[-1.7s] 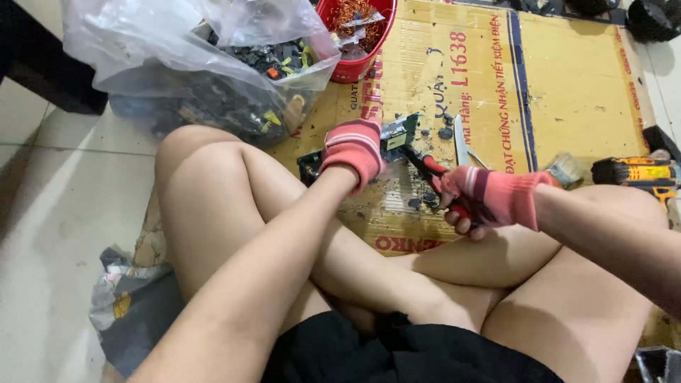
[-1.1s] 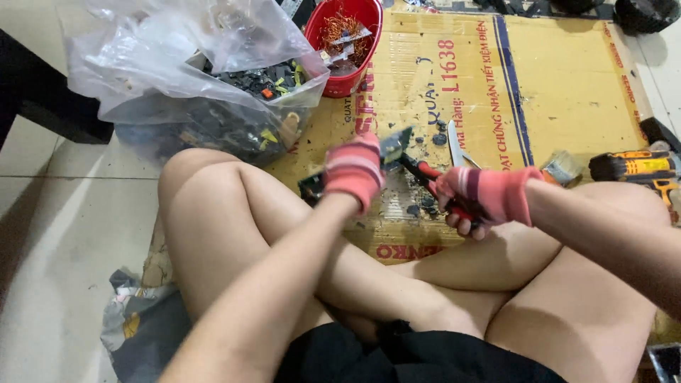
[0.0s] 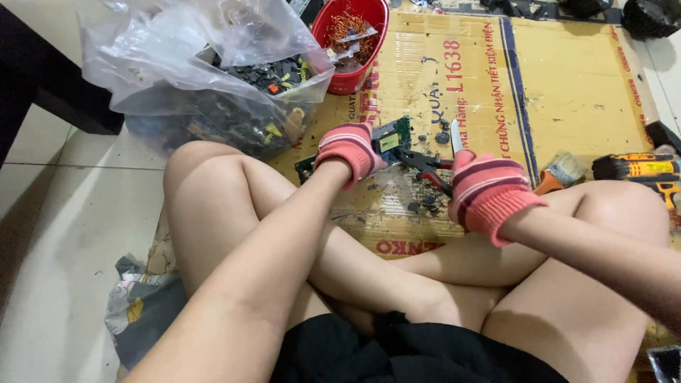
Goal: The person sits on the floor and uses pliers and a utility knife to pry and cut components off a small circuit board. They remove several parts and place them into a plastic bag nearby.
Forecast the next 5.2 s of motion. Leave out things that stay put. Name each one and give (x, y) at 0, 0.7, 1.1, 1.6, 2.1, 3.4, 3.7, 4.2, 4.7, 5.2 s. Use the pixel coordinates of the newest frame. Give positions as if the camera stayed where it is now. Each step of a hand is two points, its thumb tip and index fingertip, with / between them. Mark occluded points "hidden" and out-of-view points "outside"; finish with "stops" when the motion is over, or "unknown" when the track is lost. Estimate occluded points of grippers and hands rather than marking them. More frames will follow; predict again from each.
green circuit board: (354, 151) (360, 152) (386, 144) (386, 144) (386, 144) (367, 145) (362, 148) (370, 144) stops
red and black pliers: (434, 170) (455, 193) (447, 212) (452, 217) (465, 222) (471, 208) (538, 155) (550, 146) stops
small black component: hidden hidden hidden (403, 142) (396, 158) hidden hidden hidden hidden hidden
left hand: (370, 141)/(362, 115) (386, 146)/(367, 112) (431, 143)/(445, 133) (416, 157)/(413, 129) (413, 160)/(411, 164) (385, 158)/(367, 121) (386, 160)/(360, 123) (492, 171)/(469, 144) (480, 179)/(469, 162) (447, 204)/(466, 197)
right hand: (459, 198)/(467, 179) (476, 245)/(441, 223) (466, 278)/(430, 238) (470, 292)/(437, 212) (471, 237)/(461, 223) (489, 229)/(474, 215) (546, 163)/(529, 159) (494, 191)/(463, 174) (471, 195)/(465, 188) (453, 189)/(449, 185)

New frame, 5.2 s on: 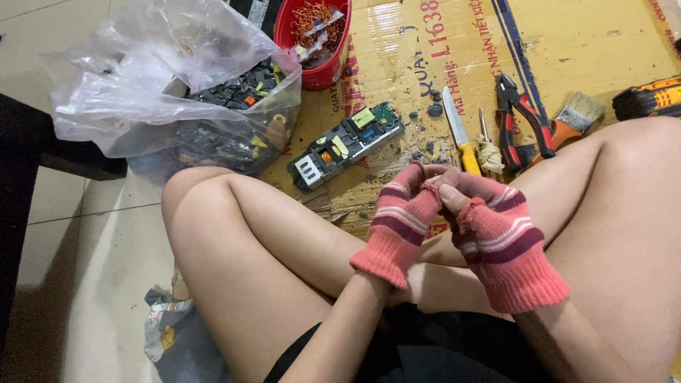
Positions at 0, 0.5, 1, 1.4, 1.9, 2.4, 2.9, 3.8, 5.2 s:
green circuit board: (346, 147) (346, 147) (343, 141) (345, 145) (364, 171) (361, 171) (364, 171) (367, 171) (370, 173)
screwdriver with cloth-wrapped handle: (487, 151) (487, 151) (487, 133) (465, 161) (438, 195) (401, 200) (394, 195) (440, 182) (427, 184)
left hand: (432, 196)/(456, 181) (432, 170)/(410, 166) (364, 155)/(327, 128) (381, 142)/(345, 125) (395, 153)/(369, 151) (385, 194)/(366, 144) (381, 190)/(363, 142) (380, 192)/(366, 144) (376, 185)/(367, 141)
right hand: (430, 181)/(429, 176) (423, 194)/(422, 191) (447, 164)/(458, 161) (463, 140)/(472, 149) (438, 204)/(442, 188) (402, 206)/(409, 204) (408, 182)/(416, 182) (443, 176)/(443, 187) (439, 178)/(430, 193)

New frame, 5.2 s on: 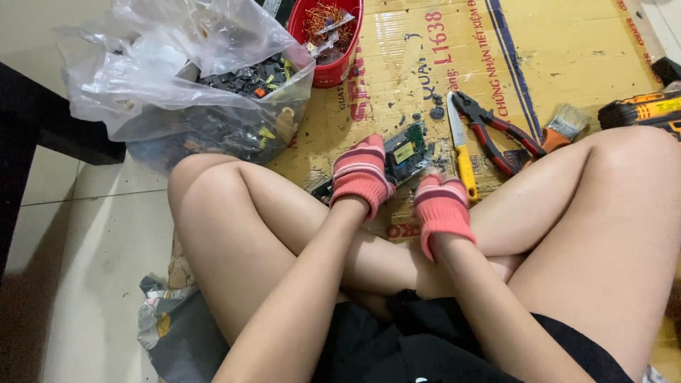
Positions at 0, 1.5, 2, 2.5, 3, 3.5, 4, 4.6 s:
screwdriver with cloth-wrapped handle: (431, 173) hidden (429, 168) (417, 176) (414, 179) (411, 182) (455, 185) (442, 188)
right hand: (437, 172)/(428, 187) (411, 175)/(398, 182) (433, 188)/(434, 174) (412, 187)/(423, 189) (401, 180)/(413, 188) (423, 173)/(407, 184) (448, 190)/(448, 180) (441, 195)/(440, 183)

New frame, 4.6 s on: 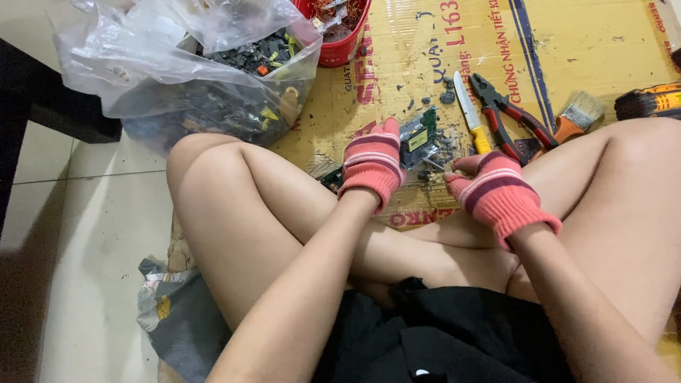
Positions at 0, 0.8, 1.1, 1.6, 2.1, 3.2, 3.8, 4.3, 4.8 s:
green circuit board: (381, 152) (383, 155) (384, 155) (394, 148) (381, 150) stops
screwdriver with cloth-wrapped handle: (453, 174) (454, 171) (450, 169) (442, 169) (445, 177) (438, 173) (434, 163) (438, 167) (438, 159)
left hand: (394, 164)/(391, 122) (393, 166)/(389, 123) (389, 165)/(391, 125) (389, 158)/(397, 121) (398, 159)/(389, 129) (414, 164)/(396, 132) (404, 155)/(384, 122) (399, 163)/(385, 134) (408, 166)/(394, 136)
right hand: (452, 182)/(452, 169) (460, 177)/(452, 170) (451, 176)/(446, 167) (440, 175)/(441, 161) (450, 185)/(446, 175) (438, 180)/(439, 170) (419, 172)/(425, 161) (442, 173)/(441, 164) (441, 167)/(438, 158)

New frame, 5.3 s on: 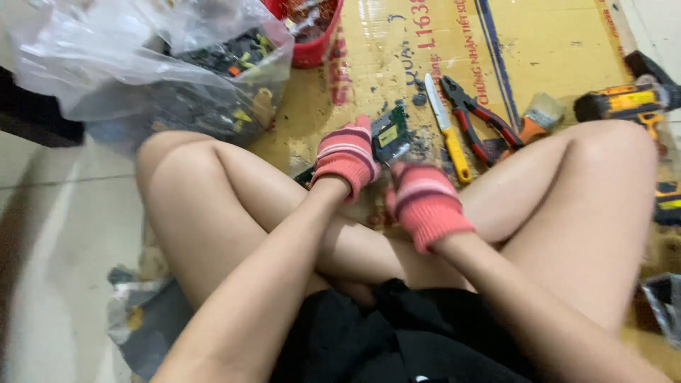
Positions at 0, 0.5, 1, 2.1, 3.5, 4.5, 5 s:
screwdriver with cloth-wrapped handle: (394, 179) (408, 171) (414, 152) (403, 162) (400, 168) (393, 181) (407, 171)
left hand: (381, 167)/(368, 135) (372, 171)/(356, 139) (376, 173)/(360, 141) (379, 176)/(362, 139) (372, 172)/(356, 132) stops
right hand: (397, 188)/(398, 176) (403, 181)/(404, 166) (419, 159)/(420, 159) (396, 181)/(405, 174) (393, 176)/(402, 171) (395, 180)/(409, 177) (411, 170)/(411, 166)

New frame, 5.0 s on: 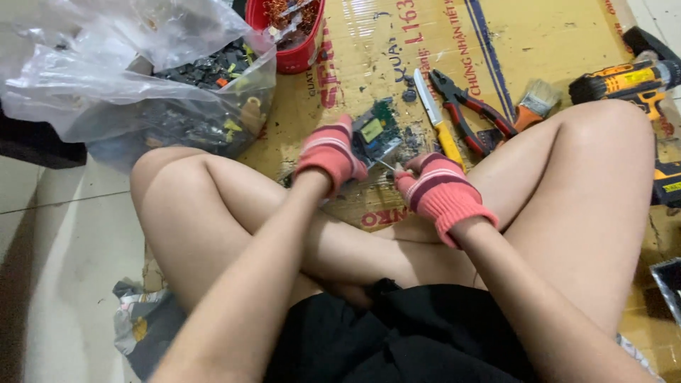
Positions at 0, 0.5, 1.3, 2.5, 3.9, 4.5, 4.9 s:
screwdriver with cloth-wrapped handle: (401, 173) (407, 172) (397, 168) (397, 147) (377, 167) stops
left hand: (364, 175)/(346, 135) (367, 176)/(350, 137) (367, 172)/(350, 134) (359, 178)/(345, 131) (353, 175)/(338, 144) stops
right hand: (404, 172)/(405, 167) (409, 179)/(413, 167) (410, 174)/(423, 169) (400, 156)/(397, 142) (373, 189)/(380, 175) (375, 169)/(378, 171) (368, 168)/(372, 166)

